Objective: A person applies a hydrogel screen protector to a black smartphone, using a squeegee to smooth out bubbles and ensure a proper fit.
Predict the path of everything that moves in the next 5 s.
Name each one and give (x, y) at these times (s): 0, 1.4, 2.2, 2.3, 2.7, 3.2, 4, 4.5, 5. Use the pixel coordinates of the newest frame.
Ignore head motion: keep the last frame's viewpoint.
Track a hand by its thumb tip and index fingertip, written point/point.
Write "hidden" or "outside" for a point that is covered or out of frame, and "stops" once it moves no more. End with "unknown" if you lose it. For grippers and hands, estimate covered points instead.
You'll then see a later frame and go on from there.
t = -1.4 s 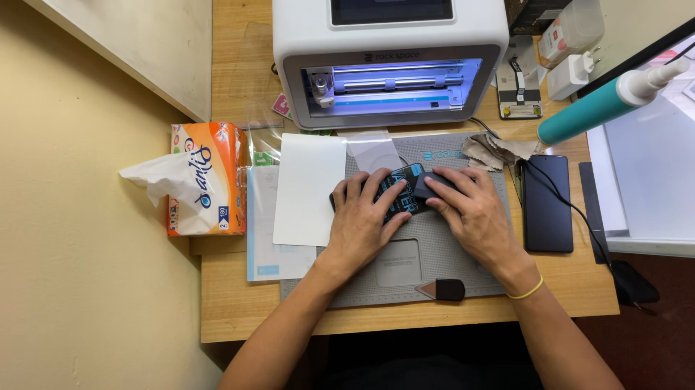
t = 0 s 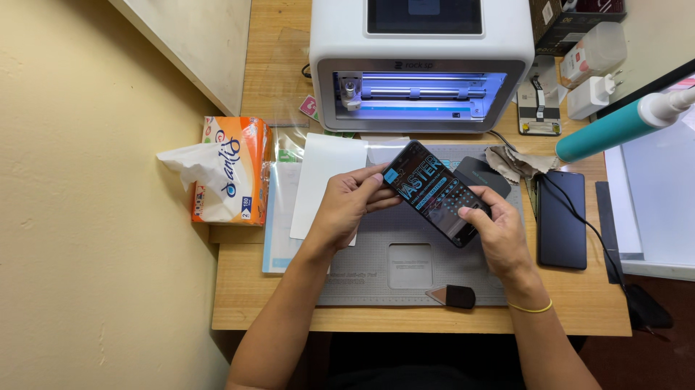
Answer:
black smartphone with screen protector film: (435, 194) (426, 198) (410, 201) (407, 205) (400, 214) (401, 226) stops
dark gray wide squeegee: (482, 179) (482, 179) (482, 179) (482, 179) (482, 179) (479, 180) (479, 180) (492, 181) (456, 196)
left hand: (382, 179)/(394, 164) (398, 180)/(389, 165) (403, 180)/(389, 159) (404, 178)/(391, 157) (408, 200)/(394, 165) (410, 224)/(395, 164) (418, 227)/(417, 212) (419, 219)/(418, 208) (419, 221)/(417, 210)
right hand: (462, 208)/(458, 194) (433, 219)/(447, 176) (401, 233)/(447, 175) (396, 234)/(442, 182) (464, 200)/(481, 176) (469, 187)/(483, 173) (470, 189)/(484, 169) (506, 168)/(494, 165) (443, 194)/(451, 173)

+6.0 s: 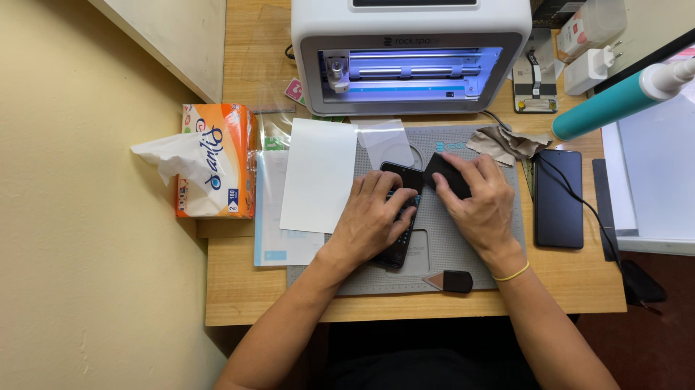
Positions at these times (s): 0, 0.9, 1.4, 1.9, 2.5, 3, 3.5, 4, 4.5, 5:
dark gray wide squeegee: (447, 177) (433, 201) (437, 197) (480, 172) (473, 171) (438, 174) (439, 164) (426, 186) (425, 188) (434, 180)
left hand: (412, 207)/(410, 194) (410, 209)/(403, 183) (411, 208)/(402, 184) (413, 212)/(420, 180) (413, 215)/(418, 171) (414, 215)/(401, 172) (414, 216)/(404, 175) (412, 216)/(397, 160) stops
right hand: (435, 173)/(444, 152) (439, 205)/(426, 193) (447, 202)/(432, 189) (472, 180)/(480, 151) (465, 173)/(477, 145) (423, 181)/(439, 150) (427, 170)/(445, 139) (436, 194)/(419, 180) (436, 192)/(421, 178) (446, 187)/(430, 171)

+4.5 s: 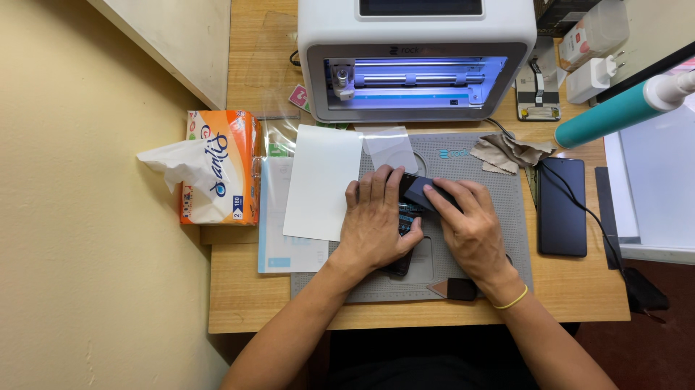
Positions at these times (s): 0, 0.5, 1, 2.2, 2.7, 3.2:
dark gray wide squeegee: (430, 196) (439, 189) (476, 192) (457, 192) (458, 190) (474, 186)
left hand: (417, 224)/(401, 169) (418, 223)/(402, 170) (419, 239)/(416, 190) stops
right hand: (440, 200)/(425, 186) (450, 195)/(435, 179) (471, 194)/(480, 169) (440, 190)/(452, 164) (440, 189)/(453, 165) (465, 187)/(472, 176)

